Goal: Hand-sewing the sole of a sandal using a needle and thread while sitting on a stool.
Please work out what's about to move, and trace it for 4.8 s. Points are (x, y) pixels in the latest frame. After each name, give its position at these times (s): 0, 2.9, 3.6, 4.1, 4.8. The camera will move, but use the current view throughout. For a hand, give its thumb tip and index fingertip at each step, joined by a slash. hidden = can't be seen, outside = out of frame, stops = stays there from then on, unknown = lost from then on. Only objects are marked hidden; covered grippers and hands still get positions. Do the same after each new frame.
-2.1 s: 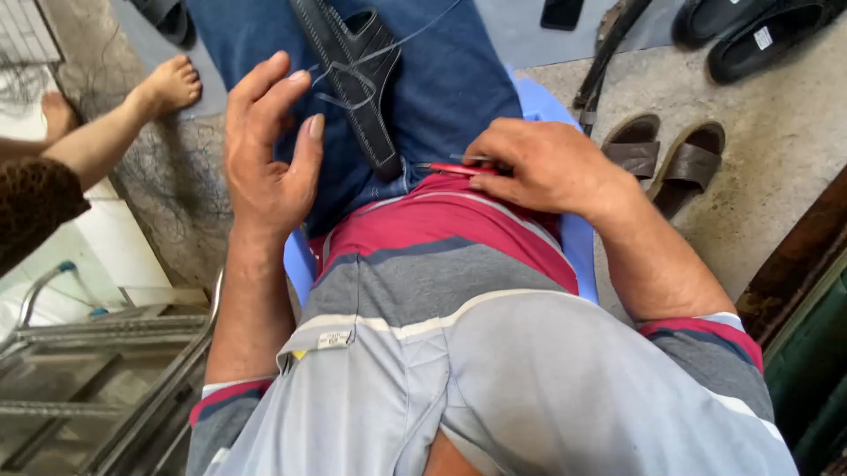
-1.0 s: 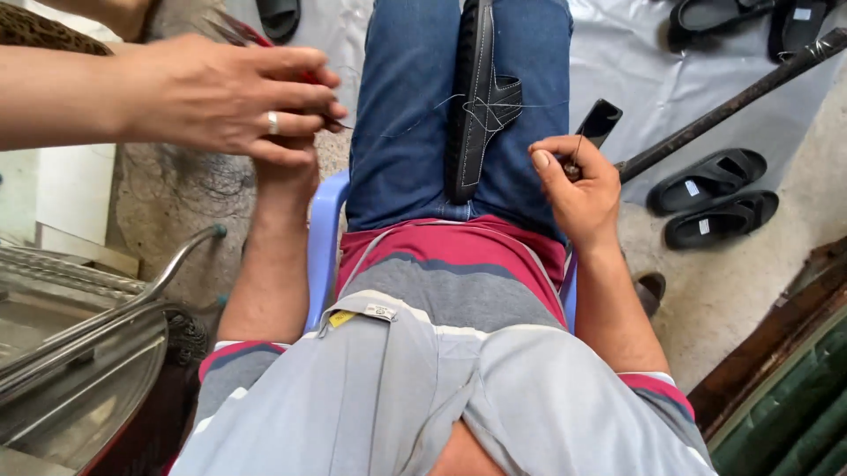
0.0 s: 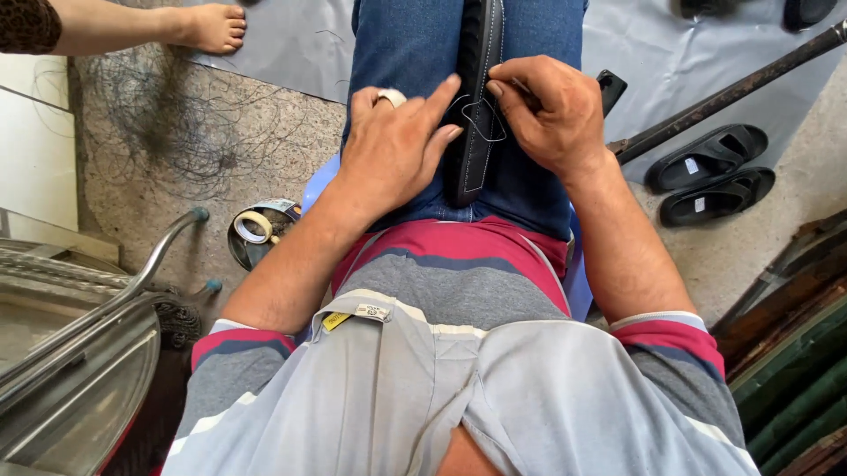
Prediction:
pink lottery tickets: hidden (617, 31) (556, 101) (509, 33) (474, 39)
wooden-handled sewing awl: (524, 93) (690, 6) (562, 39) (611, 3) (586, 23)
sewing thread: (482, 119) (512, 107) stops
left hand: (457, 130)/(455, 79) (480, 32)/(493, 0) (520, 78)/(528, 59) (478, 41)/(459, 48) (438, 52)/(454, 66)
right hand: (493, 78)/(496, 75) (660, 9)/outside (572, 71)/(571, 51) (524, 40)/outside (521, 40)/(529, 23)

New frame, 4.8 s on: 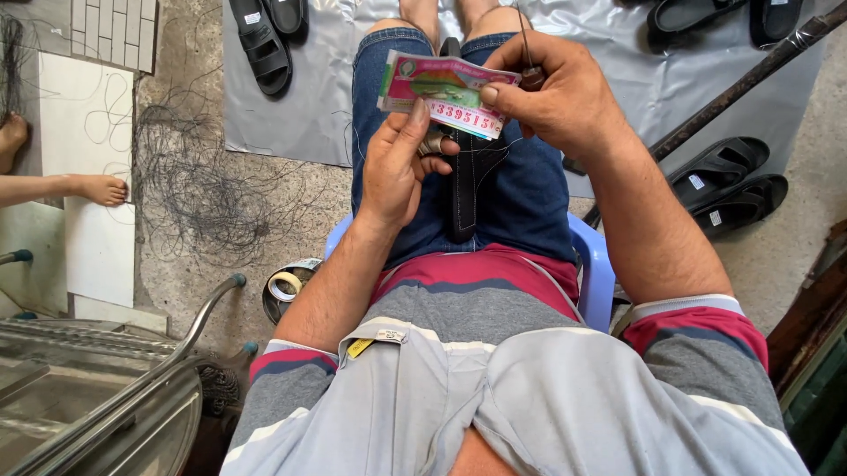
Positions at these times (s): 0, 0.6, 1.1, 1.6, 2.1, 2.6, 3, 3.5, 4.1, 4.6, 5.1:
pink lottery tickets: (447, 95) (449, 98) (453, 96) (453, 99) (455, 99) (458, 101) (462, 99) (463, 101) (468, 102) (464, 155) (404, 274)
left hand: (420, 109)/(436, 118) (407, 104)/(425, 110) (412, 107)/(431, 110) (413, 105)/(433, 112) (415, 107)/(433, 115) (420, 111)/(434, 120) (404, 110)/(438, 114) (400, 111)/(436, 109) (405, 114)/(441, 119) (447, 153)/(443, 122) (366, 333)/(399, 273)
right hand: (483, 91)/(488, 77) (483, 96)/(489, 78) (486, 95)/(489, 81) (487, 97)/(490, 80) (489, 99)/(492, 83) (491, 98)/(493, 85) (498, 90)/(499, 80) (496, 90)/(497, 82) (497, 94)/(500, 83) (477, 149)/(468, 126) (423, 263)/(414, 258)

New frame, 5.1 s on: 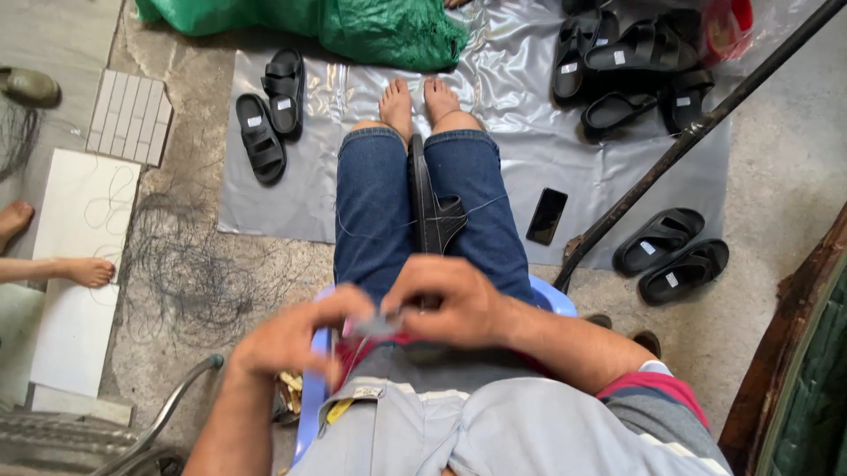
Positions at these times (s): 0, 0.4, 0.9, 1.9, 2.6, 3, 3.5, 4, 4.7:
black sandal with white stitching: (429, 218) (429, 218) (429, 218) (415, 208) (400, 210) (406, 205) (408, 206) (413, 208) (413, 211)
pink lottery tickets: (375, 325) (332, 442) (318, 422) hidden hidden hidden hidden hidden hidden
wooden-handled sewing awl: hidden hidden hidden (464, 225) (435, 218) (439, 214) (439, 214) (442, 212) (435, 211)
left hand: (339, 381)/(372, 328) (353, 381)/(370, 359) (369, 251)/(373, 228) (432, 250)/(415, 203) (420, 254)/(402, 203) (422, 246)/(407, 198) (423, 245)/(408, 197) (430, 241)/(413, 192) (441, 243)/(418, 189)
right hand: (390, 313)/(382, 308) (348, 436)/(339, 435) (345, 422)/(339, 408) (452, 231)/(451, 219) (457, 222)/(423, 213) (458, 215)/(429, 207) (460, 216)/(430, 207) (458, 218)/(436, 209) (442, 208)/(435, 207)

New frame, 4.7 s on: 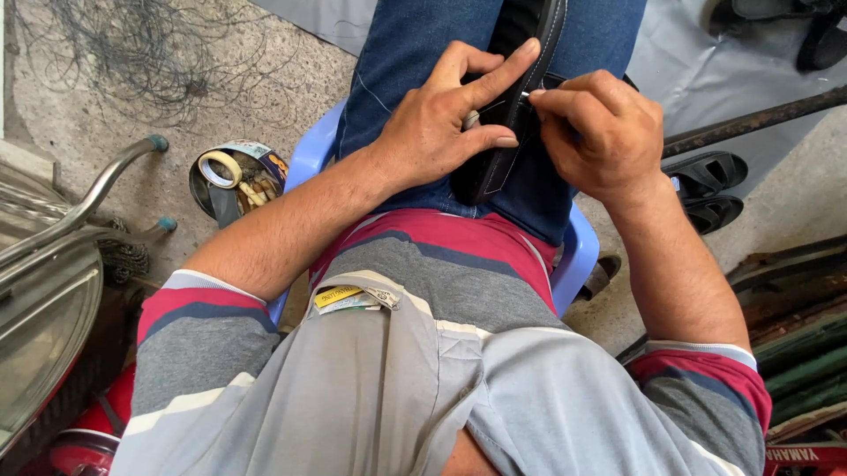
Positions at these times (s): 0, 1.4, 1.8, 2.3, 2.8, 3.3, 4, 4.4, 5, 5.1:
black sandal with white stitching: (513, 95) (517, 102) (517, 105) (518, 97) (522, 94) (521, 86) (521, 86) (525, 92) (530, 108) (533, 105)
wooden-handled sewing awl: (535, 98) (540, 111) (537, 111) (545, 109) (545, 103) (559, 110) (550, 115) (548, 115) (636, 96) (634, 92)
sewing thread: (373, 95) (373, 95) (373, 95) (373, 95) (373, 95) (496, 114) (521, 116) (514, 109) (588, 139) (592, 139)
left hand: (514, 145)/(528, 51) (519, 134)/(531, 56) (519, 134)/(531, 58) (507, 131)/(524, 55) (525, 135)/(532, 50) (463, 128)/(475, 112) (498, 130)/(512, 115) (497, 123)/(512, 77) (494, 109)/(555, 61) (497, 116)/(554, 61)
right hand: (544, 96)/(539, 94) (567, 113)/(536, 108) (568, 119)/(534, 105) (567, 108)/(537, 96) (562, 100)/(540, 90) (561, 116)/(555, 87) (548, 124)/(538, 95) (544, 126)/(545, 88) (665, 143)/(647, 73) (667, 142)/(642, 78)

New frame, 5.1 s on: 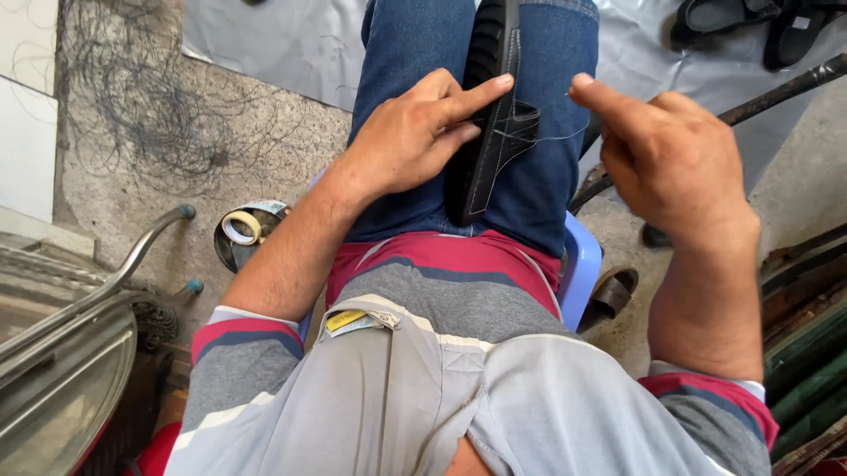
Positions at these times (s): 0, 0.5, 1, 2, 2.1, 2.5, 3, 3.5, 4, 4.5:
wooden-handled sewing awl: (580, 95) (552, 116) (555, 129) (632, 129) (613, 128) (548, 121) (555, 117) (562, 137) (511, 115) (507, 117)
sewing thread: (549, 138) (541, 135) (496, 127) (520, 133) (500, 142) (496, 133) (499, 134) (447, 123) (376, 124) (376, 124)
left hand: (468, 133)/(504, 79) (511, 130)/(512, 114) (488, 119)/(491, 113) (457, 149)/(467, 98) (446, 137)/(460, 92) (448, 176)/(459, 193) (475, 160)/(473, 98) (346, 67)/(367, 71) (482, 155)/(477, 104) (477, 149)/(469, 116)
right hand: (619, 133)/(582, 82) (590, 136)/(552, 100) (516, 115)/(508, 109) (616, 95)/(630, 57) (518, 134)/(530, 102) (509, 106)/(512, 101) (513, 106)/(515, 101) (524, 148)/(528, 112) (532, 121)/(504, 104) (538, 119)/(501, 102)

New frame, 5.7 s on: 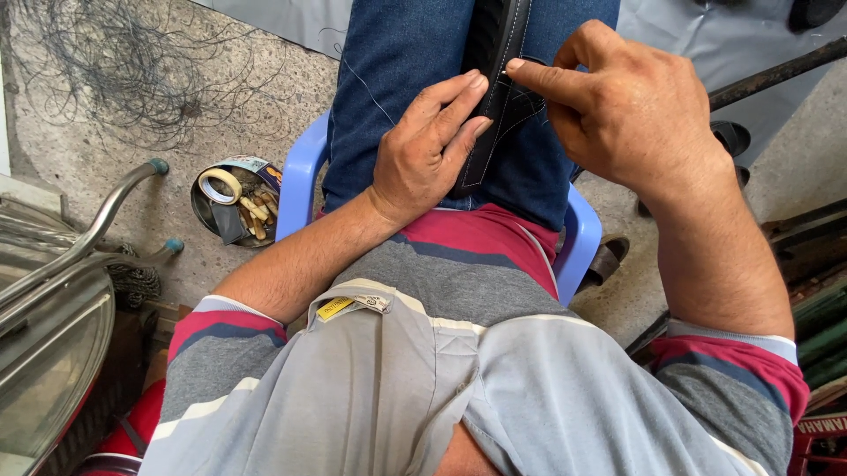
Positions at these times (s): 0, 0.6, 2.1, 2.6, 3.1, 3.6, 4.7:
black sandal with white stitching: (492, 87) (488, 80) (493, 76) (498, 81) (501, 79) (490, 99) (486, 115)
wooden-handled sewing awl: (521, 79) (517, 77) (535, 83) (522, 78) (527, 84) hidden (557, 90)
sewing thread: (368, 90) (368, 90) (483, 77) (483, 84) (492, 79) hidden hidden
left hand: (483, 121)/(482, 83) (485, 118)/(485, 87) (479, 80)/(494, 56) (458, 98)/(495, 29) (476, 97)/(512, 18) (496, 87)/(527, 22) (507, 85)/(521, 68)
right hand: (557, 85)/(516, 62) (543, 74)/(509, 65) (530, 97)/(527, 43) (542, 97)/(522, 45) (533, 92)/(527, 48) (627, 111)/(610, 31) (525, 78)/(519, 87)

